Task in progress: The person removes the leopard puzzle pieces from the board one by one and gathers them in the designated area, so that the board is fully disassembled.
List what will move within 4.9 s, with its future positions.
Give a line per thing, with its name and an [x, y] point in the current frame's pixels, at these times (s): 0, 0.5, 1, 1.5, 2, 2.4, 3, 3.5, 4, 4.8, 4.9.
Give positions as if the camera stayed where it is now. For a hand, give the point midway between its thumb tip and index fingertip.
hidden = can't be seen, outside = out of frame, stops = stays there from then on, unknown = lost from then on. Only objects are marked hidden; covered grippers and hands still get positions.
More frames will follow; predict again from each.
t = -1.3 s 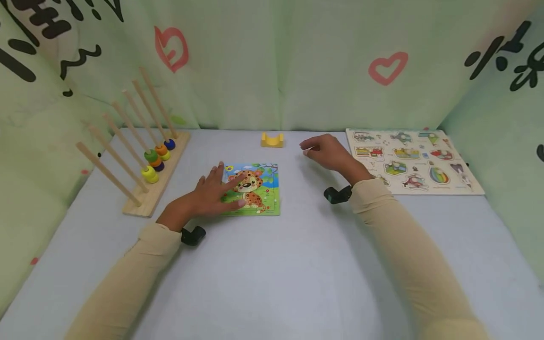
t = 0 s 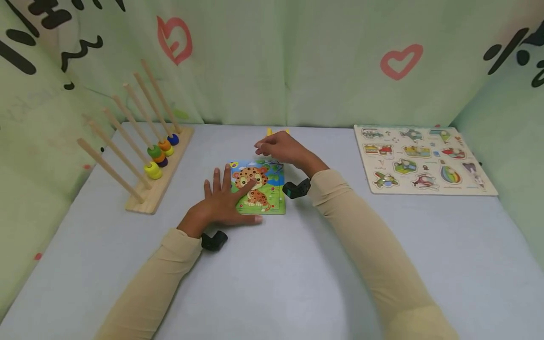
right hand: [264, 147] [253, 149] [245, 150] [242, 151] [239, 153] [239, 153] [238, 152] [243, 157] [241, 156] [241, 162] [241, 162]

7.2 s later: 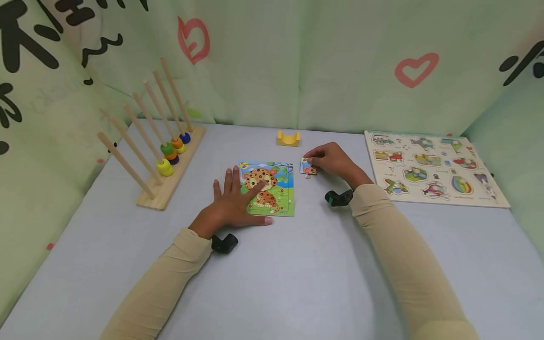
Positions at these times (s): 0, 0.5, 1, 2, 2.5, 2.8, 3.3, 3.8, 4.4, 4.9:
right hand: [314, 160] [315, 163] [313, 146] [276, 144] [264, 151] [262, 154] [260, 154] [258, 155] [264, 165] [265, 166]

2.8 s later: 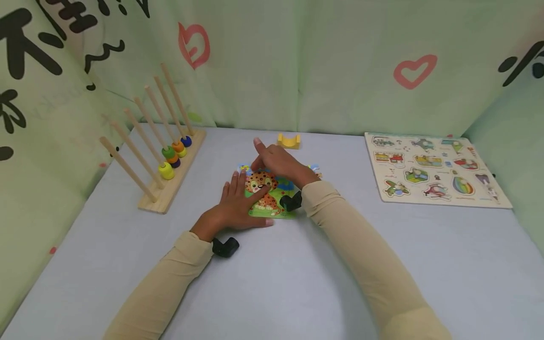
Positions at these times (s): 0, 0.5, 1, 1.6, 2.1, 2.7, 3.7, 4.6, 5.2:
puzzle piece with spotted leopard forehead: [263, 175] [263, 175] [261, 174] [262, 172] [263, 169] [264, 168] [291, 168] [321, 167] [332, 171]
right hand: [262, 156] [260, 157] [258, 158] [264, 167] [266, 168] [267, 162] [296, 159] [324, 160] [338, 163]

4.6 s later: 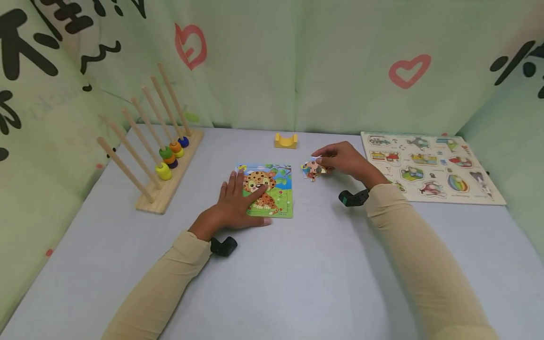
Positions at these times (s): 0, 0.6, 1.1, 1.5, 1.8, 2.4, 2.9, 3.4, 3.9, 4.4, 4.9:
puzzle piece with spotted leopard forehead: [318, 166] [329, 170] [331, 171] [331, 172] [330, 173] hidden hidden hidden hidden [337, 172] [337, 172]
right hand: [321, 159] [335, 162] [336, 165] [337, 167] [336, 164] [318, 157] [303, 154] [293, 151] [286, 153] [282, 154] [280, 156]

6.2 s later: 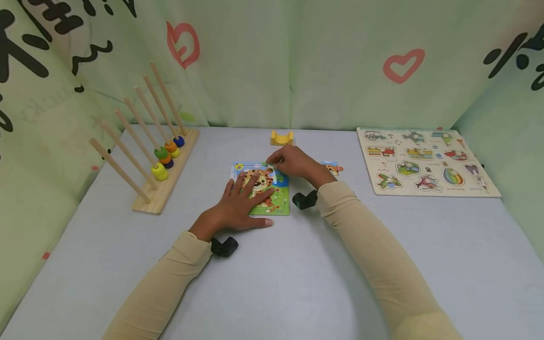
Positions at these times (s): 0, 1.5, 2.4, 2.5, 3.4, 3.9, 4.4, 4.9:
blue puzzle piece with green leaves: [278, 174] [309, 168] [355, 169] stops
right hand: [279, 165] [314, 156] [356, 158] [357, 159] [354, 161] [355, 162] [355, 159] [351, 153]

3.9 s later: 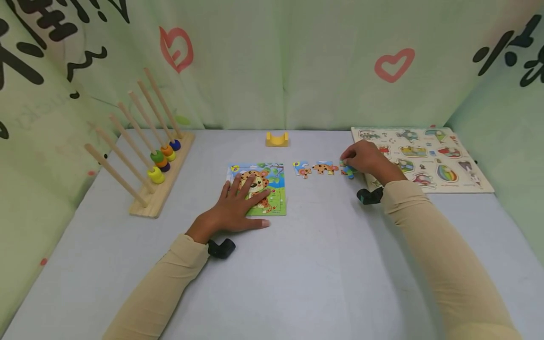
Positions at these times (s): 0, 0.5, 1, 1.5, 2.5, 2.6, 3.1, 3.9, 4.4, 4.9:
right hand: [349, 161] [350, 158] [345, 152] [332, 149] [302, 149] [296, 150] [273, 158] [252, 159] [243, 165] [244, 162]

